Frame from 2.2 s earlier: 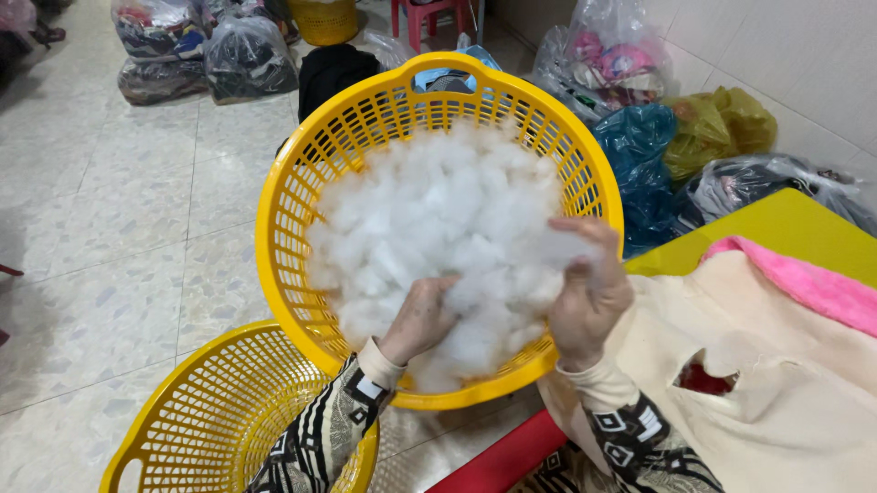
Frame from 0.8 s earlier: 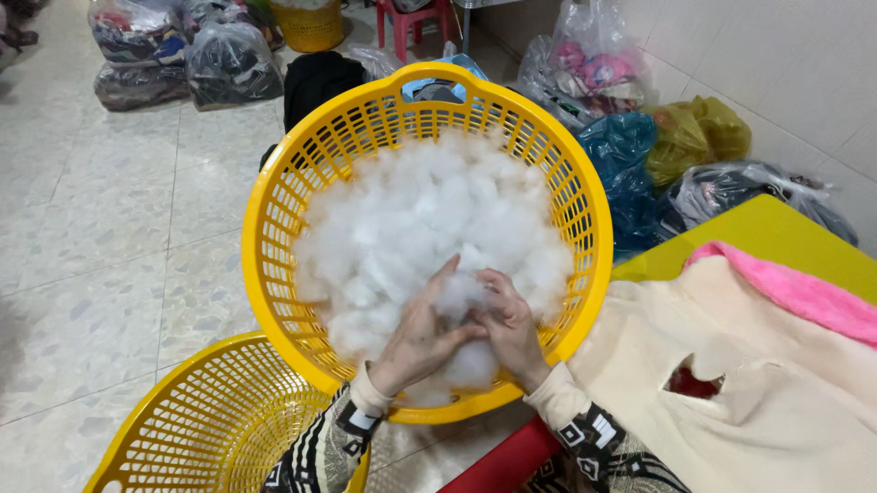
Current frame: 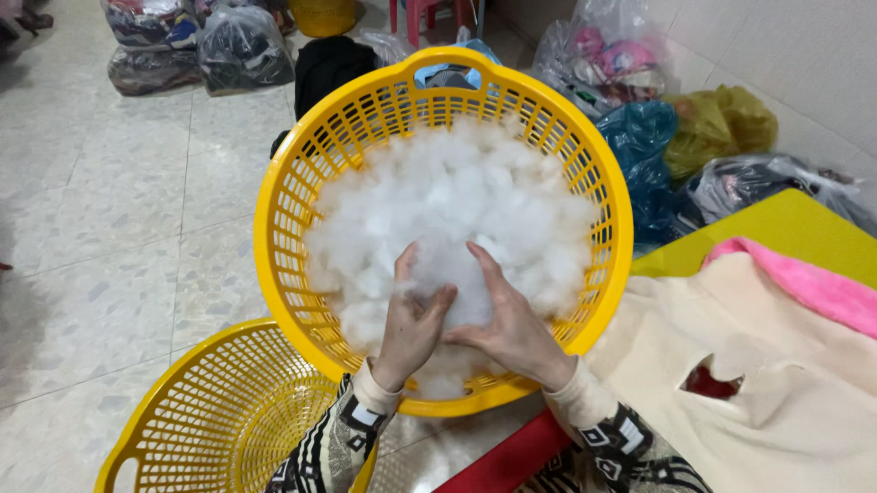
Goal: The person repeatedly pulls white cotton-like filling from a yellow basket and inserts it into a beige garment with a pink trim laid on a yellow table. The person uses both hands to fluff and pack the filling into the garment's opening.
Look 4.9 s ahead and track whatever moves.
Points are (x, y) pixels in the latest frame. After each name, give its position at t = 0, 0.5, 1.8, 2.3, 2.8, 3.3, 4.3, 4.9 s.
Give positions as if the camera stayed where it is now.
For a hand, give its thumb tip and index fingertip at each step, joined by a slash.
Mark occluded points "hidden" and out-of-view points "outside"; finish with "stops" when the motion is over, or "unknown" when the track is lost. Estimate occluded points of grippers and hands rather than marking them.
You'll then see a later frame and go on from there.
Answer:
white cotton-like filling: (449, 253) (451, 255) (458, 260) (452, 258) (458, 258) (455, 259) (428, 263) (436, 263)
left hand: (449, 292)/(434, 257) (319, 189)/(309, 149) (404, 298)/(410, 272) (471, 302)/(471, 298) (365, 219)/(367, 201) (414, 246)/(404, 195) (430, 335)/(424, 313) (432, 341)/(437, 323)
right hand: (461, 326)/(476, 256) (480, 321)/(470, 300) (517, 294)/(530, 270) (489, 318)/(490, 289) (503, 304)/(501, 286) (495, 308)/(496, 287) (503, 204)/(505, 175) (525, 325)/(491, 294)

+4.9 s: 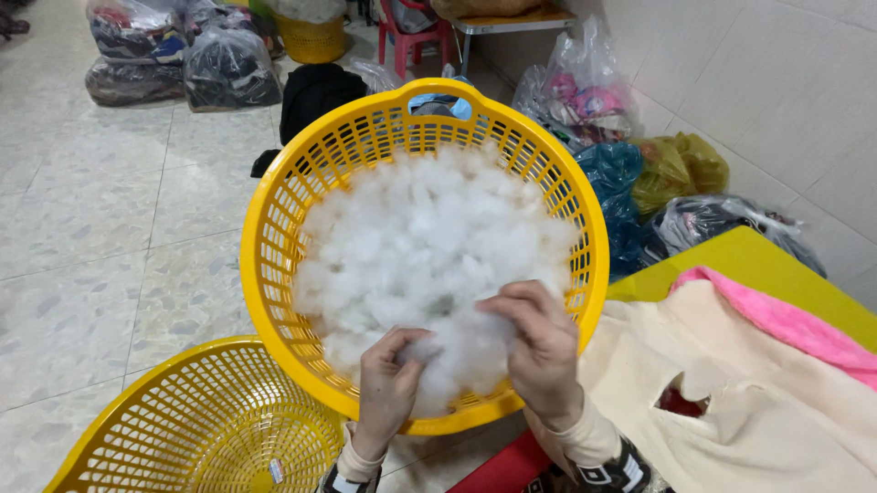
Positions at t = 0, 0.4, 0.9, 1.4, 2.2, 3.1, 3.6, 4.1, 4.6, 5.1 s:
white cotton-like filling: (433, 274) (434, 272) (433, 269) (423, 272) (408, 273) (435, 272) (446, 284) (443, 267) (428, 273) (424, 269)
left hand: (427, 352)/(432, 333) (423, 342)/(412, 312) (418, 350)/(423, 330) (414, 350)/(414, 326) (408, 338)/(393, 310) (316, 271)/(315, 259) (421, 289)/(422, 281) (423, 306)/(425, 296) (357, 319)/(343, 281) (381, 308)/(366, 296)
right hand: (521, 332)/(489, 302) (495, 250)/(497, 207) (468, 315)/(466, 313) (465, 210)/(481, 173) (456, 259)/(447, 237) (440, 313)/(434, 294) (494, 284)/(517, 246) (438, 316)/(439, 304) (435, 260)/(435, 232) (416, 302)/(418, 256)

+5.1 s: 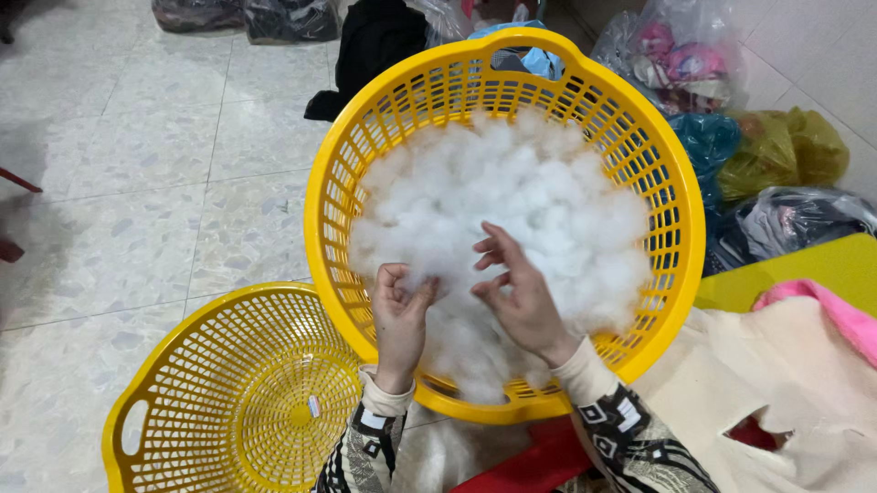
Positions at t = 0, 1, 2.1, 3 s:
white cotton-like filling: (486, 246) (491, 243) (564, 273) (564, 273)
beige fabric garment with opening: (767, 431) (767, 431) (780, 464) outside
left hand: (433, 281)/(418, 266) (446, 286)/(449, 282) (755, 463)/(796, 442) (713, 380)/(721, 386)
right hand: (475, 282)/(483, 233) (476, 292)/(473, 277) (779, 467)/(771, 455) outside

